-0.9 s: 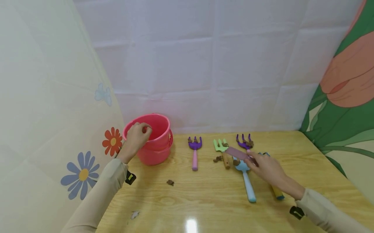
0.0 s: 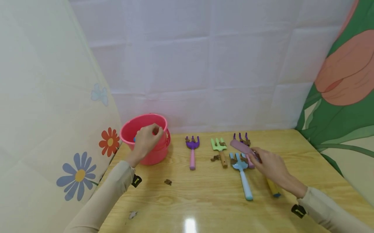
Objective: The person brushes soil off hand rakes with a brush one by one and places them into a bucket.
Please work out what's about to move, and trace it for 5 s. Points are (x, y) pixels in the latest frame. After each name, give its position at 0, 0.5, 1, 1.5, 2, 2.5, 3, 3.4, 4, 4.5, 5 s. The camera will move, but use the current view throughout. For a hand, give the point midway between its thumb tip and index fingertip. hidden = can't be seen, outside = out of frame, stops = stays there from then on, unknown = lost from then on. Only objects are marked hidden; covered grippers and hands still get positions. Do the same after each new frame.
left hand: (163, 132) (172, 136) (184, 144) (194, 151) (204, 157) (216, 165) (229, 169) (239, 178) (248, 185) stops

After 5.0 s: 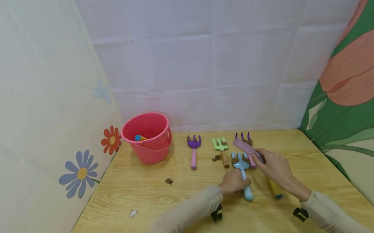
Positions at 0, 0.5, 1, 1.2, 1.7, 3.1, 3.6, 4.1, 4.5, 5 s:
mauve plastic cleaning brush: (248, 149) (248, 149) (248, 149) (248, 150) (246, 149) (239, 151) (236, 150) (232, 153) (225, 158) (224, 156)
light blue hand rake: (244, 175) (243, 175) (243, 174) (242, 173) (240, 168) (222, 161) (214, 160) (210, 163) stops
left hand: (249, 185) (248, 185) (248, 184) (247, 182) (244, 178) (227, 171) (219, 170) (214, 169) (213, 171) (214, 173)
right hand: (257, 155) (256, 155) (256, 156) (256, 155) (254, 155) (248, 156) (245, 156) (240, 158) (232, 160) (232, 158)

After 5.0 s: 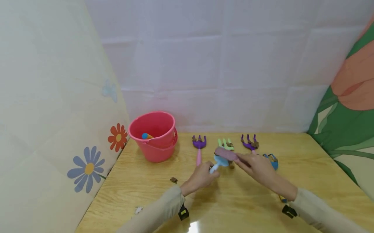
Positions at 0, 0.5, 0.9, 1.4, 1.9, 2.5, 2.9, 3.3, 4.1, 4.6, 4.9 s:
mauve plastic cleaning brush: (231, 157) (238, 150) (234, 154) (232, 155) (233, 154) (240, 151) (236, 153) (233, 157) (240, 153) (240, 152) (243, 151)
right hand: (239, 159) (241, 156) (239, 158) (237, 158) (238, 158) (244, 156) (241, 157) (241, 158) (245, 157) (246, 156) (249, 155)

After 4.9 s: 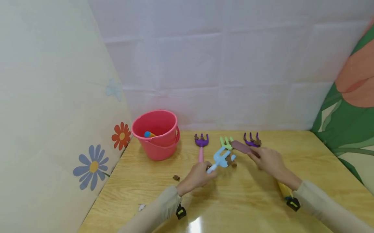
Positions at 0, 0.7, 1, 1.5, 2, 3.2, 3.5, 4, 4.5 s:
mauve plastic cleaning brush: (245, 149) (240, 152) (235, 159) (235, 155) (234, 158) (243, 159) (243, 159) (242, 160) (240, 161)
light blue hand rake: (216, 165) (212, 162) (209, 161) (208, 161) (208, 162) (204, 158) (201, 155) (194, 147) (186, 139)
left hand: (217, 175) (215, 171) (213, 169) (211, 170) (211, 170) (205, 166) (204, 162) (194, 154) (184, 149)
right hand: (251, 152) (246, 157) (242, 162) (243, 159) (243, 160) (249, 163) (249, 163) (248, 164) (247, 165)

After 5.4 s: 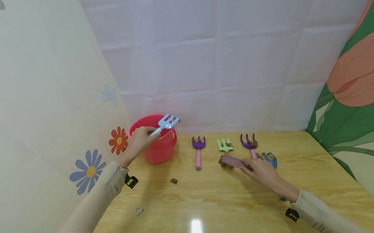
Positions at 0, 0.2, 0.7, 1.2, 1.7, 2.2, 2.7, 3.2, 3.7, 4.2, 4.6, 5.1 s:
light blue hand rake: (161, 129) (154, 127) (152, 129) (148, 130) (149, 129) (154, 131) (152, 136) (152, 138) (152, 137) (149, 135) stops
left hand: (160, 135) (155, 133) (151, 132) (149, 132) (150, 130) (152, 130) (150, 134) (150, 133) (150, 131) (155, 126) (161, 124) (169, 123)

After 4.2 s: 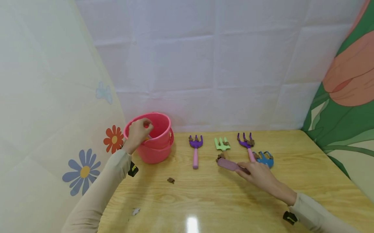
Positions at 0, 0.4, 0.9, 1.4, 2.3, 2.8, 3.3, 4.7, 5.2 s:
mauve plastic cleaning brush: (233, 166) (234, 166) (235, 166) (235, 167) (244, 156) (251, 148) (256, 146) (263, 145) (265, 145)
left hand: (152, 125) (158, 123) (166, 122) (176, 120) (193, 130) (205, 139) (219, 148) (263, 176) (272, 183)
right hand: (239, 170) (240, 170) (242, 170) (243, 171) (253, 161) (260, 155) (265, 152) (271, 151) (274, 153)

